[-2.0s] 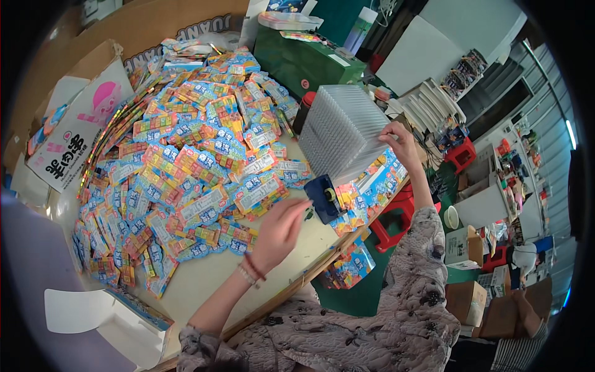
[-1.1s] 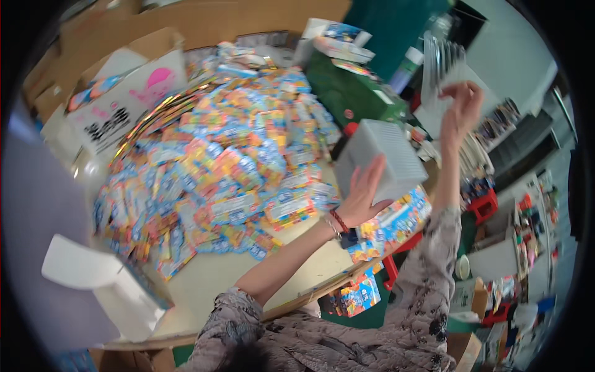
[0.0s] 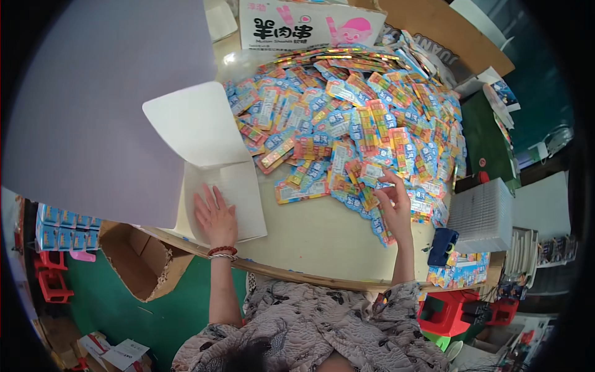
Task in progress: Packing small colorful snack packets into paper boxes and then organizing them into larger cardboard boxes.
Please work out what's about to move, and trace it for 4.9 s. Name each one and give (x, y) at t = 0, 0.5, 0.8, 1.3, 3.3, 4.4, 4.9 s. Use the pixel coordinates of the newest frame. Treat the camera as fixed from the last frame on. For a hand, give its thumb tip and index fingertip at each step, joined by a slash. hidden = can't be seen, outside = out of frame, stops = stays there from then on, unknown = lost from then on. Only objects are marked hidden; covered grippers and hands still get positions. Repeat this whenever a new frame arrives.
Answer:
stack of colorful snack packets: hidden hidden hidden (343, 178) (347, 239) (336, 248) (323, 232)
left hand: (229, 207)/(212, 188) (305, 208)/(302, 193) (357, 210)/(342, 196) (358, 197)/(334, 183) (331, 249)/(333, 227) (325, 257)/(320, 233) (311, 244)/(306, 225)
right hand: (378, 193)/(383, 173) (380, 197)/(389, 172) (377, 196)/(386, 168) (402, 178)/(404, 171) (374, 211)/(376, 198) (344, 220)/(342, 208) (346, 218)/(345, 208)

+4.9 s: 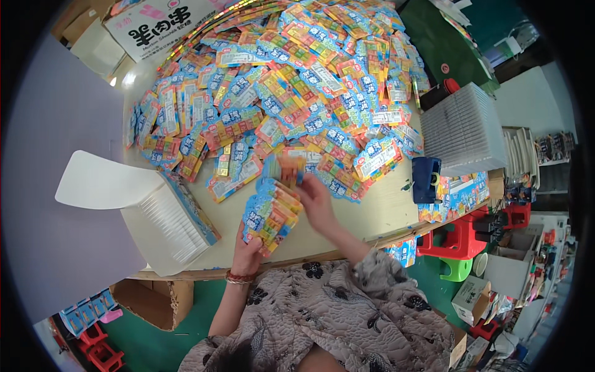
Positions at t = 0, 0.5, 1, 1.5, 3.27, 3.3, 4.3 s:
stack of colorful snack packets: (271, 215) (296, 234) (300, 242) (299, 235) (293, 233) (293, 232) (296, 237)
left hand: (259, 236)/(254, 213) (284, 250)/(278, 222) (290, 256)/(285, 232) (284, 245)/(281, 220) (282, 259)/(274, 215) (282, 258)/(274, 214) (284, 258)/(279, 214)
right hand: (292, 190)/(287, 178) (367, 159)/(389, 135) (399, 194)/(402, 181) (378, 175)/(378, 150) (342, 148)/(351, 137) (339, 148)/(348, 137) (328, 186)/(319, 175)

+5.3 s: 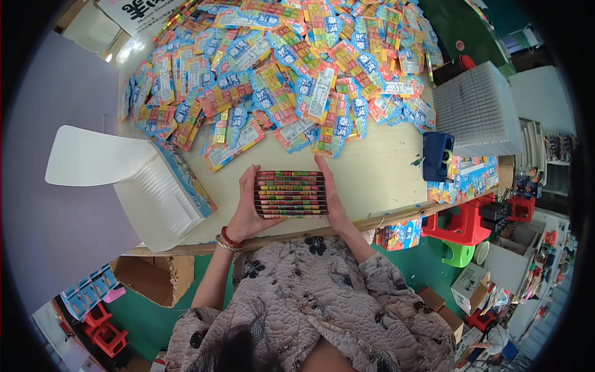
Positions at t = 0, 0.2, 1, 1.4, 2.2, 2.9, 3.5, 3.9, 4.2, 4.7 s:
stack of colorful snack packets: (290, 193) (290, 194) (290, 194) (264, 228) (170, 206) (182, 207) (184, 203) (184, 202) (182, 202) (184, 207)
left hand: (285, 220)/(254, 166) (285, 219)/(256, 165) (279, 216)/(252, 161) (255, 253)/(230, 219) (178, 232)/(145, 196) (182, 226)/(165, 197) (190, 236)/(172, 188) (189, 235)/(172, 184) (192, 234)/(161, 174) (280, 202)/(258, 162)
right hand: (332, 193)/(323, 158) (336, 188)/(320, 158) (324, 183)/(322, 161) (304, 199)/(295, 163) (209, 209)/(196, 182) (209, 204)/(209, 205) (204, 207)/(209, 207) (204, 210)/(211, 212) (205, 213)/(206, 211) (329, 126)/(361, 107)

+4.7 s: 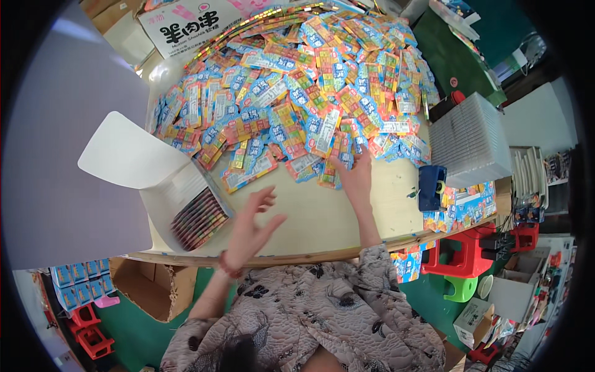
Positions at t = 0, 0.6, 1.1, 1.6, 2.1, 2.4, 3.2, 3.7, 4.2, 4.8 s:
small bunch of colorful snack packets: hidden hidden (329, 111) (330, 111) (317, 191) (320, 214) (323, 200) (317, 210) stops
left hand: (285, 222)/(269, 186) (313, 138)/(272, 120) (307, 107)/(299, 103) (312, 111)/(293, 102) (316, 198)/(317, 172) (315, 203)/(305, 178) (279, 250)/(275, 231) (308, 246)/(313, 219) (305, 237)/(277, 185) (300, 235)/(300, 208)
right hand: (332, 161)/(361, 145) (361, 150)/(369, 149) (356, 108)/(361, 98) (361, 119)/(361, 112) (331, 194)/(331, 184) (340, 216)/(343, 203) (342, 202)/(352, 173) (335, 209)/(331, 193) (326, 221)/(324, 194) (342, 202)/(342, 204)

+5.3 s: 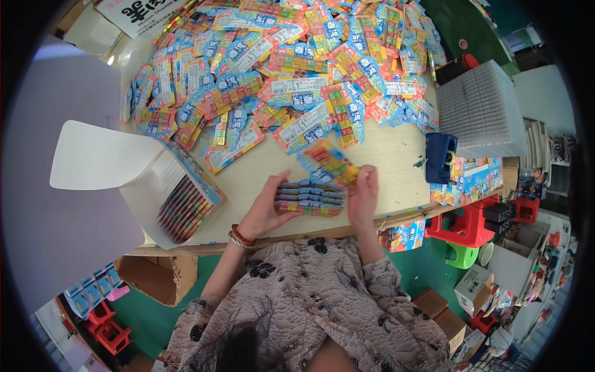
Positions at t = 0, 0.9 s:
left hand: (299, 215)/(288, 170) (303, 221)/(295, 192)
right hand: (358, 169)/(356, 170) (312, 179)/(306, 179)

